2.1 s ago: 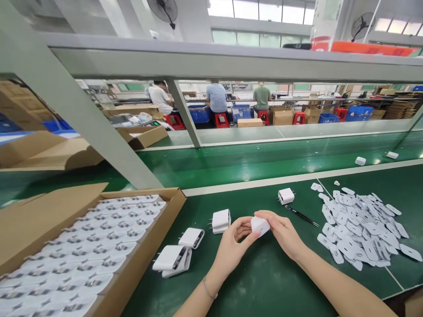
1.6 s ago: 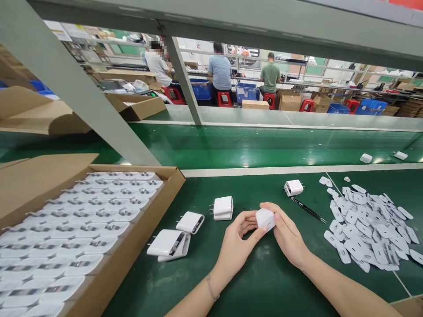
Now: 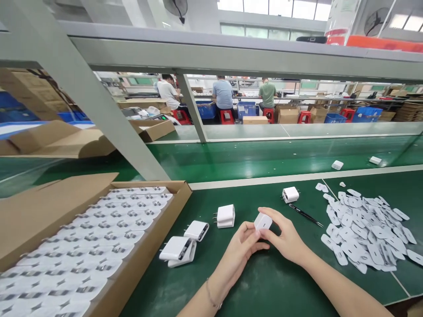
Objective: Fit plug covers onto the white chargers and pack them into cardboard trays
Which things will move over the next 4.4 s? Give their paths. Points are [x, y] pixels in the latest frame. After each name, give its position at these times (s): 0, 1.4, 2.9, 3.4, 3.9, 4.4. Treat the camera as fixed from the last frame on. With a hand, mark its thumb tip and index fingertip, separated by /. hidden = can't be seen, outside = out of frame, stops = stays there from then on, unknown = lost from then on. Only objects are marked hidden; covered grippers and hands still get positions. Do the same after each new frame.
white charger: [262, 223] [251, 222] [265, 227] [253, 219] [254, 220] [257, 225]
left hand: [260, 228]/[259, 231] [259, 231]/[249, 226] [271, 231]/[259, 234] [261, 225]/[252, 214] [262, 229]/[252, 213] [262, 229]/[259, 219]
right hand: [262, 229]/[256, 211] [265, 229]/[259, 228] [266, 216]/[257, 224] [268, 225]/[256, 213] [268, 225]/[259, 217] [264, 221]/[259, 212]

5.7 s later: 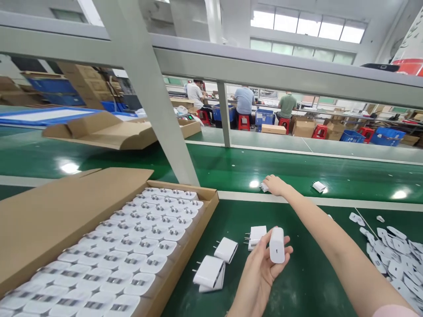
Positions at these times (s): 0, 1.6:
white charger: [277, 245] [203, 197]
white charger: [264, 187] [288, 185]
left hand: [269, 237]/[275, 230] [200, 201]/[210, 199]
right hand: [263, 190]/[262, 185] [285, 187]/[285, 182]

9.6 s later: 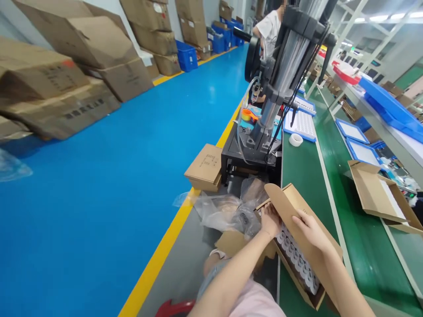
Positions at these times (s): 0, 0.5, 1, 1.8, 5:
left hand: [282, 215]/[280, 207] [285, 213]/[283, 205] [287, 222]/[286, 211] [261, 223]/[259, 211] unknown
right hand: [294, 216]/[290, 220] [291, 216]/[287, 218] [284, 218]/[278, 216] [285, 217]/[281, 222] unknown

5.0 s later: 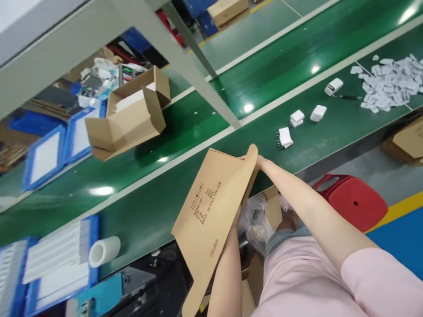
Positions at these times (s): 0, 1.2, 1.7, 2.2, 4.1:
cardboard box of chargers with lid: hidden [222, 207] [218, 207] [199, 218] [215, 214]

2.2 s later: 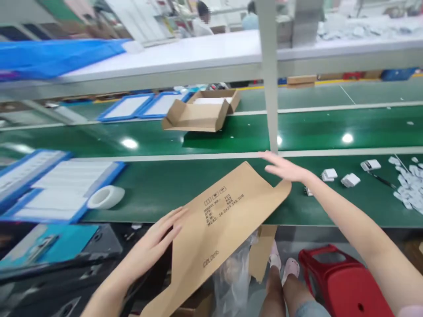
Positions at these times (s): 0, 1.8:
left hand: [186, 225]/[187, 214] [181, 234]/[173, 226]
right hand: [269, 172]/[262, 157] [267, 191]/[267, 180]

